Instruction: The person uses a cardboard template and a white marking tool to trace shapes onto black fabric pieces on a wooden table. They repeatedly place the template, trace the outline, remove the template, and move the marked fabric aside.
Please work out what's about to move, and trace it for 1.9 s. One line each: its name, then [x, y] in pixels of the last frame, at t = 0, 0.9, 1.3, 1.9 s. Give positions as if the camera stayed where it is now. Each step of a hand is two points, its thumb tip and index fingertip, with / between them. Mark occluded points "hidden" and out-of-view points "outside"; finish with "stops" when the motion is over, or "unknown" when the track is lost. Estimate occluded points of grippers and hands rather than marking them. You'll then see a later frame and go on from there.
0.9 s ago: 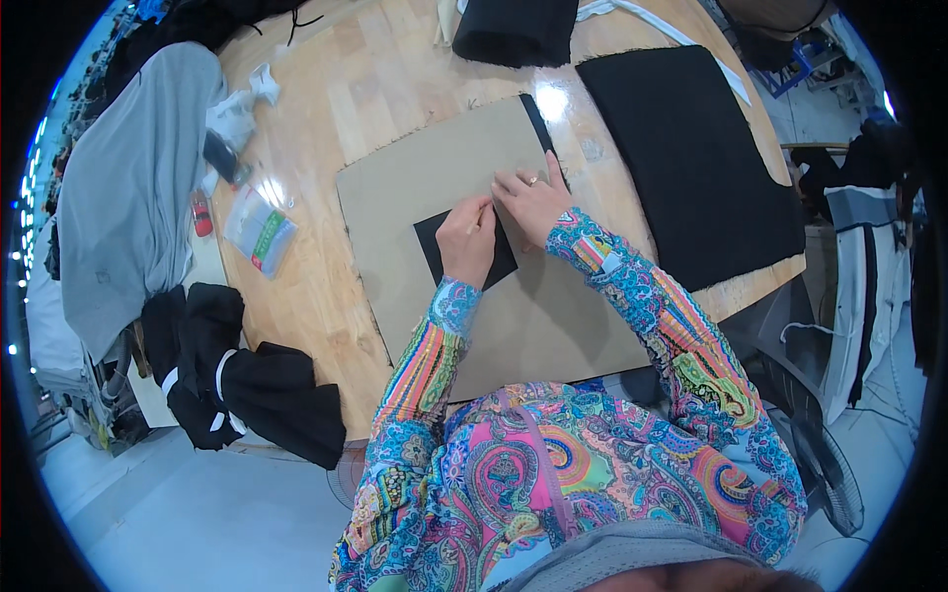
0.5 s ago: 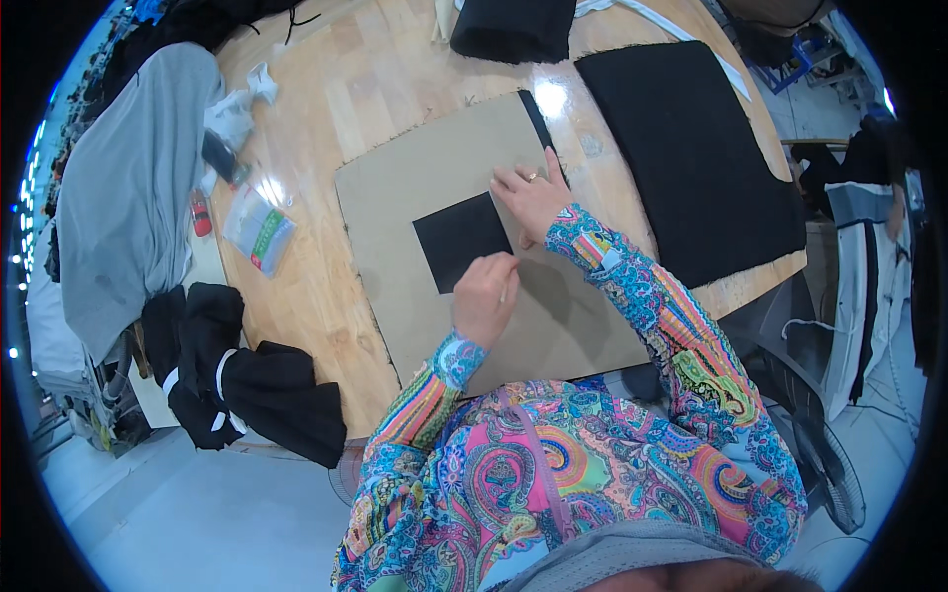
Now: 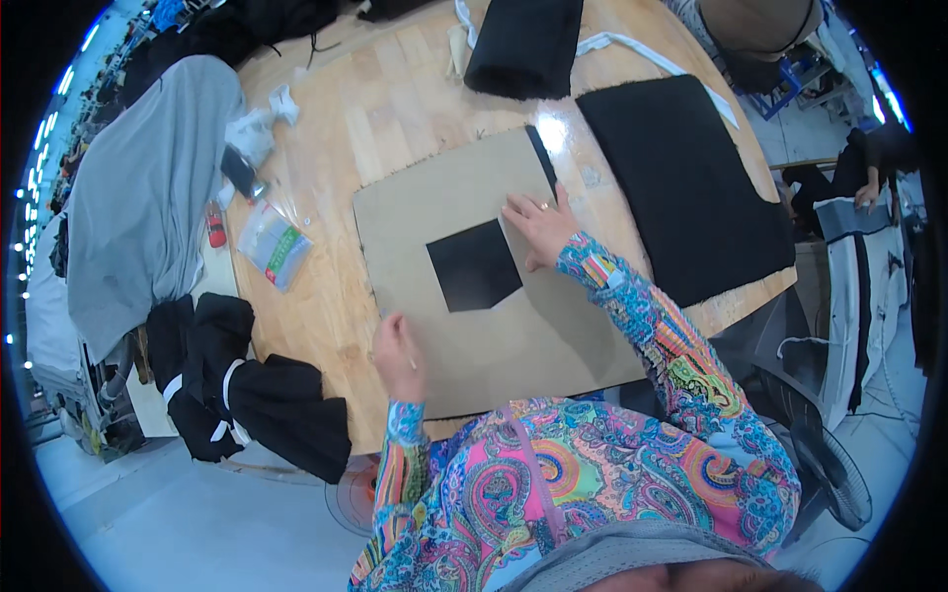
cardboard template with pocket cutout: [511, 284] [486, 283] [305, 250] [223, 277]
white marking tool: [407, 349] [357, 329] [229, 390] [192, 399]
left hand: [408, 323]/[404, 315] [369, 323]/[358, 337] [240, 363]/[245, 372] [180, 379]/[186, 388]
right hand: [531, 266]/[508, 207] [536, 268]/[561, 226] [545, 357]/[522, 340] [552, 364]/[540, 357]

